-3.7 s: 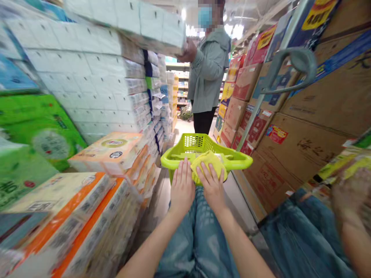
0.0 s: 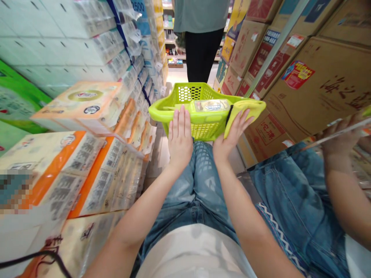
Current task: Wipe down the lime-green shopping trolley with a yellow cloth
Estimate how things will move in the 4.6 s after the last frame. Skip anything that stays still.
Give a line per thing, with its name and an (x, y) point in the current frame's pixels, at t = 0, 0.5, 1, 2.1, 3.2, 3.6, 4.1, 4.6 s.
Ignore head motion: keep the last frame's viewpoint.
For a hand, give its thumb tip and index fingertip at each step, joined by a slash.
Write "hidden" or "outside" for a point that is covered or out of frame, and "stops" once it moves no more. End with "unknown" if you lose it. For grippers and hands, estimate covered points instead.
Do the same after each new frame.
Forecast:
lime-green shopping trolley: (200, 108) (200, 108) (199, 108) (199, 107) (199, 109) (198, 110) (195, 97) (196, 100)
yellow cloth: (243, 113) (250, 111) (228, 114) (204, 111) (243, 105) (234, 109) (214, 112) (232, 110)
left hand: (188, 133)/(187, 110) (186, 133)/(188, 110) (185, 132)/(186, 110) (187, 133)/(185, 110) (188, 133)/(187, 111) (176, 128)/(171, 109) (188, 125)/(192, 96) (195, 121)/(202, 97)
right hand: (226, 132)/(238, 112) (234, 129)/(244, 110) (222, 133)/(217, 116) (199, 134)/(191, 114) (251, 113)/(240, 103) (241, 119)/(228, 107) (204, 119)/(194, 103) (235, 124)/(226, 104)

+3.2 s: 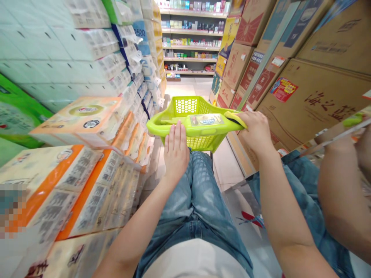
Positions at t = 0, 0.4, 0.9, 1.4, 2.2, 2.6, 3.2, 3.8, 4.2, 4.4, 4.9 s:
lime-green shopping trolley: (194, 123) (193, 124) (190, 113) (191, 116) (189, 112) (187, 112) (186, 114) (188, 112) (188, 111) (187, 111) (185, 114)
yellow cloth: (235, 119) (226, 123) (208, 126) (224, 124) (204, 125) (213, 127) (221, 129) (224, 125) (207, 123) (207, 122) (220, 126)
left hand: (185, 145)/(183, 125) (173, 141)/(168, 124) (184, 138)/(187, 113) (190, 134)/(196, 113) (184, 134)/(192, 114) (181, 133)/(188, 112) (183, 132)/(185, 111) stops
right hand: (243, 126)/(232, 117) (233, 132)/(221, 121) (198, 133)/(189, 119) (228, 137)/(218, 119) (203, 146)/(189, 127) (211, 146)/(199, 125) (221, 150)/(213, 128) (224, 147)/(213, 122) (202, 138)/(188, 121) (204, 138)/(189, 121) (222, 148)/(212, 123)

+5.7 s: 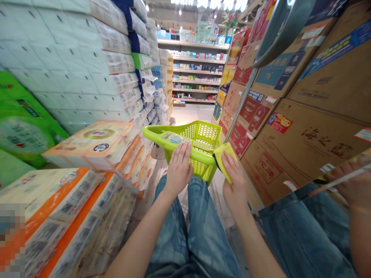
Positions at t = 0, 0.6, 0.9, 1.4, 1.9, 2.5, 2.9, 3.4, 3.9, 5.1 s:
yellow cloth: (225, 158) (215, 159) (219, 161) (221, 163) (211, 158) (214, 158) (224, 167) (215, 158) (223, 159) (225, 161)
right hand: (228, 180)/(219, 156) (219, 178)/(204, 161) (218, 180)/(207, 160) (220, 183)/(206, 167) (202, 175)/(191, 162) (205, 174)/(193, 164) (219, 183)/(206, 172) (211, 174)/(196, 164) (218, 174)/(201, 159) (219, 177)/(204, 166)

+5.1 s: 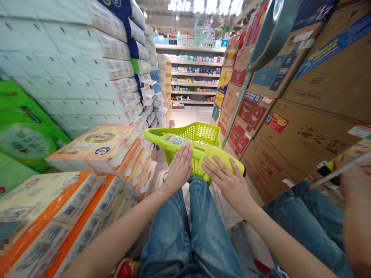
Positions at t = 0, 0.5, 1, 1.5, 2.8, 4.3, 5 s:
yellow cloth: (223, 161) (215, 155) (224, 159) (224, 160) (213, 156) stops
right hand: (217, 176)/(203, 166) (203, 169)/(189, 160) (222, 176)/(204, 165) (223, 177)/(205, 166) (200, 169)/(189, 162) stops

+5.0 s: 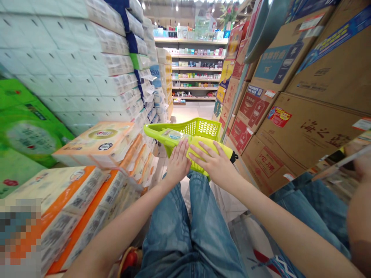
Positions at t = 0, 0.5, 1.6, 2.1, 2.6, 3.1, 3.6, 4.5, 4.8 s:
yellow cloth: (212, 149) (222, 153) (218, 150) (223, 153) (212, 148) (222, 153) stops
right hand: (202, 163)/(187, 156) (229, 168)/(208, 161) (212, 164)/(195, 156) (224, 167)/(207, 161) (204, 163)/(188, 154) (227, 168)/(207, 162) (217, 166)/(196, 159) (221, 166)/(201, 160) (224, 167)/(206, 161)

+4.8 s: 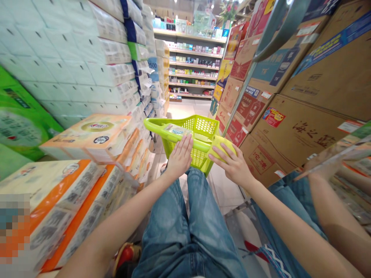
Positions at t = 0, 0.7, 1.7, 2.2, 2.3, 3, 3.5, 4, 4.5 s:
lime-green shopping trolley: (190, 140) (192, 139) (194, 120) (194, 124) (193, 126) (189, 136) (191, 135) (190, 134) (192, 136)
yellow cloth: (223, 148) (221, 145) (198, 117) (183, 121) (175, 122) (145, 133) (149, 131) (199, 127) (197, 140)
left hand: (189, 155)/(192, 138) (190, 154)/(193, 138) (180, 124)/(183, 111) (171, 116)/(170, 112) (165, 115)/(164, 112) (141, 124)/(143, 115) (146, 123)/(146, 115) stops
right hand: (225, 162)/(208, 156) (225, 153)/(217, 145) (202, 124)/(195, 115) (190, 128)/(179, 117) (184, 130)/(172, 119) (148, 144)/(139, 128) (153, 143)/(143, 128) (204, 134)/(196, 125) (203, 143)/(196, 139)

